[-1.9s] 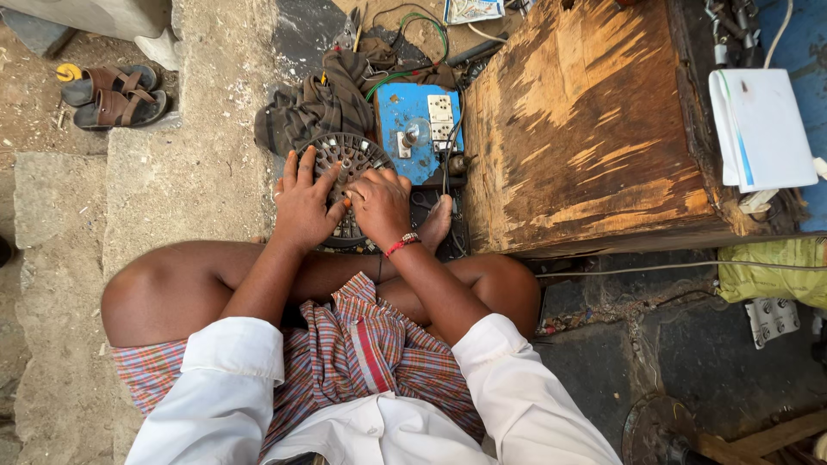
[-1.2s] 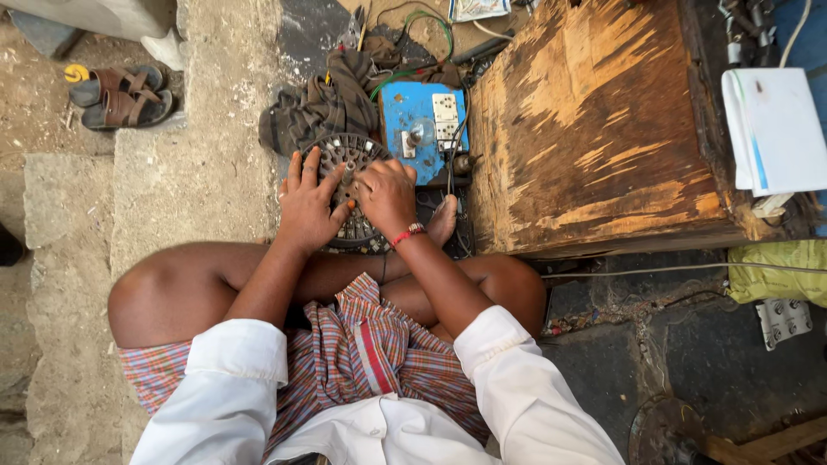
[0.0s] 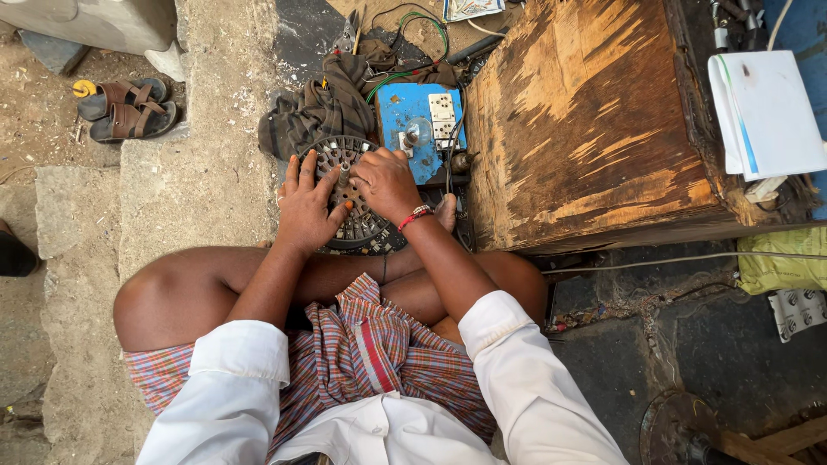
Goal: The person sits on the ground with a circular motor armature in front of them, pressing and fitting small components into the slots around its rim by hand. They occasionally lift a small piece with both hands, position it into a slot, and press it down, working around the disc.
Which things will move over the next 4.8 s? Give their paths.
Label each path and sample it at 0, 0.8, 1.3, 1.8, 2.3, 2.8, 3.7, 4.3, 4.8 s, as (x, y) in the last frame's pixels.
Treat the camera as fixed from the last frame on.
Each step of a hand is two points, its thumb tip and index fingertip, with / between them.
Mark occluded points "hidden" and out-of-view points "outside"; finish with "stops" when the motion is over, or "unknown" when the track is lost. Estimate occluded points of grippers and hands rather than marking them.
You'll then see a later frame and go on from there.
left hand: (346, 207)/(337, 168) (349, 207)/(342, 166) (351, 204)/(344, 162) (354, 204)/(347, 164) (358, 200)/(352, 161) (362, 201)/(355, 159) stops
right hand: (354, 184)/(355, 179) (350, 191)/(351, 188) (365, 178)/(367, 176) (365, 188)/(365, 181) (361, 190)/(362, 187) (368, 184)/(370, 182) (366, 188)/(376, 176) (375, 184)/(376, 164) (373, 187)/(375, 177)

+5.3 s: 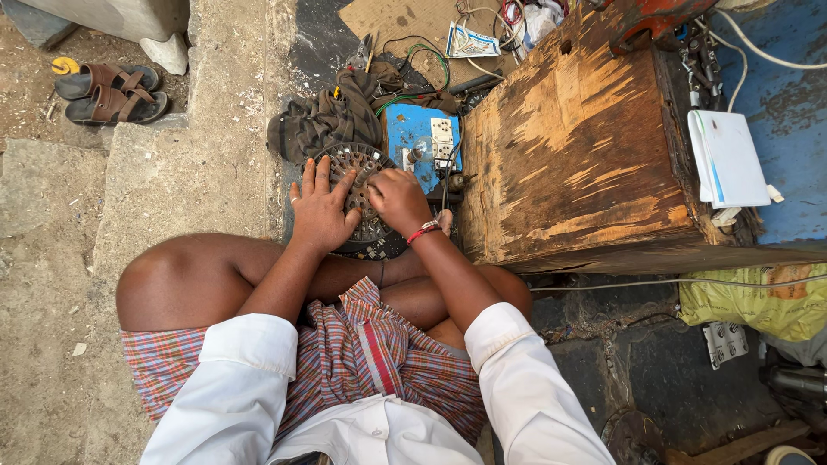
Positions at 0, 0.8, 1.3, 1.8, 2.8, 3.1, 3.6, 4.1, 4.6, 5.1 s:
round slotted motor armature: (354, 192) (344, 190) (322, 184) (325, 181) (339, 190) stops
left hand: (355, 214)/(351, 173) (341, 198)/(338, 169) (319, 184)/(308, 163) (322, 195)/(313, 156) (341, 209)/(337, 170) stops
right hand: (371, 190)/(372, 184) (354, 190)/(354, 184) (326, 188)/(330, 177) (329, 177)/(330, 173) (352, 188)/(354, 187) (350, 190)/(352, 188) (356, 186)/(357, 187) (359, 184)/(358, 181) (358, 185)/(360, 186) (348, 198)/(351, 195)

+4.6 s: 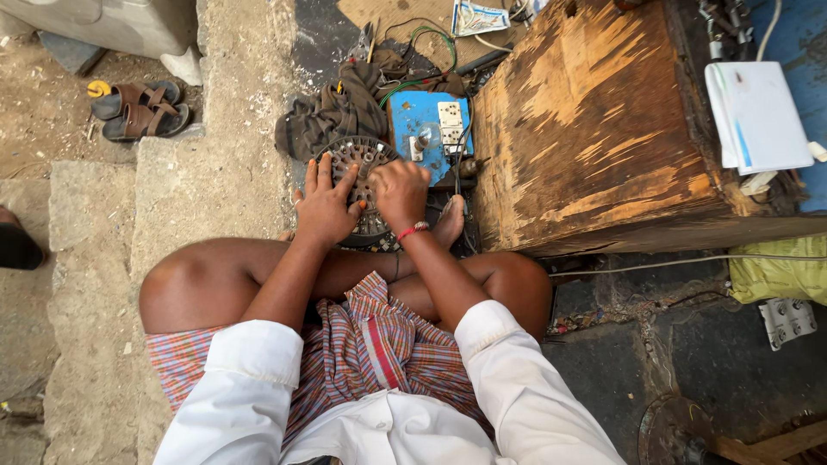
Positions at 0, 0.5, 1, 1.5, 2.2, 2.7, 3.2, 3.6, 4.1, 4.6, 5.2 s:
round slotted motor armature: (355, 185) (357, 184) (358, 184) (359, 184) (367, 181) stops
small dark flat piece: hidden hidden hidden hidden (388, 180) (402, 170) (404, 171) (405, 172) (403, 172) (401, 179) (397, 181)
left hand: (360, 207)/(355, 165) (360, 206)/(354, 166) (360, 205)/(357, 165) (361, 208)/(358, 168) (372, 202)/(366, 165) (383, 202)/(375, 164) (389, 213)/(374, 172) (390, 213)/(369, 168) (391, 216)/(361, 163) stops
right hand: (372, 178)/(373, 178) (362, 191)/(365, 188) (378, 181)/(375, 177) (375, 185)/(375, 181) (379, 180)/(385, 175) (398, 172)/(399, 169) (397, 173)/(397, 173) (397, 175)/(400, 172) (398, 175)/(403, 175) (395, 178)/(401, 178) (393, 180)/(395, 178)

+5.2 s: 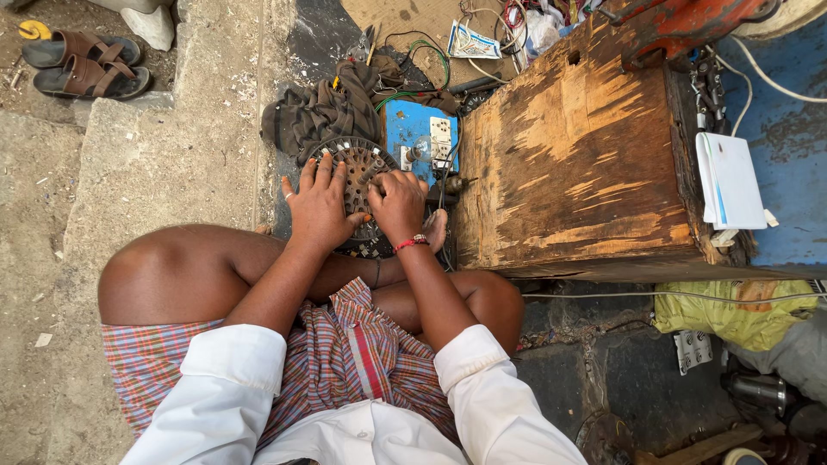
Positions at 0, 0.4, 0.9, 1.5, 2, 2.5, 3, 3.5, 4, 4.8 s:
left hand: (364, 221)/(339, 163) (362, 222)/(336, 165) (356, 222)/(334, 165) (360, 220)/(336, 164) (361, 219)/(339, 163) (361, 219)/(340, 164) (363, 220)/(339, 164) (362, 218)/(338, 164) (363, 219)/(341, 164) (365, 206)/(360, 191)

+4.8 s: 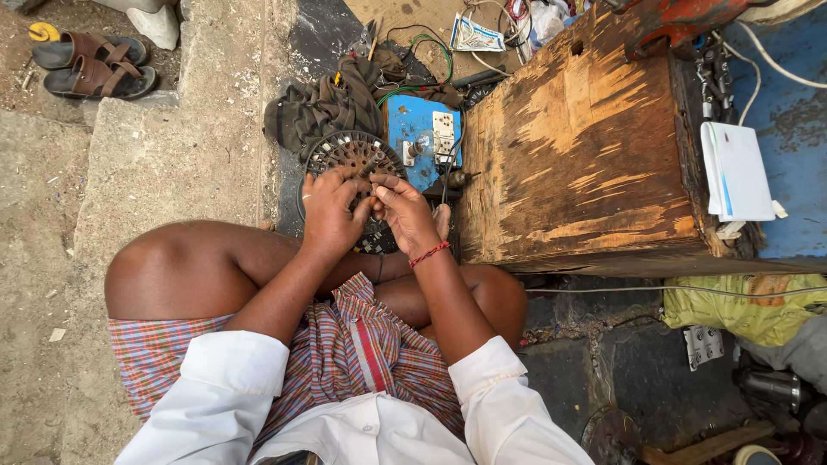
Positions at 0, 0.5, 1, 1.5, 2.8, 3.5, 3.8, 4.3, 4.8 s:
small dark flat piece: (373, 186) (369, 196) (367, 201) (357, 205) (377, 185) (378, 187) hidden hidden hidden
left hand: (369, 202)/(363, 187) (369, 206)/(371, 198) (368, 218)/(366, 205) (354, 213)/(353, 208) (354, 210)/(346, 175) (359, 214)/(353, 175) stops
right hand: (381, 189)/(373, 179) (377, 200)/(373, 190) (373, 205)/(368, 190) (362, 209)/(358, 196) (369, 186)/(370, 180) (365, 202)/(371, 183) (364, 204)/(372, 181) (368, 203)/(377, 180) (380, 187)/(379, 182)

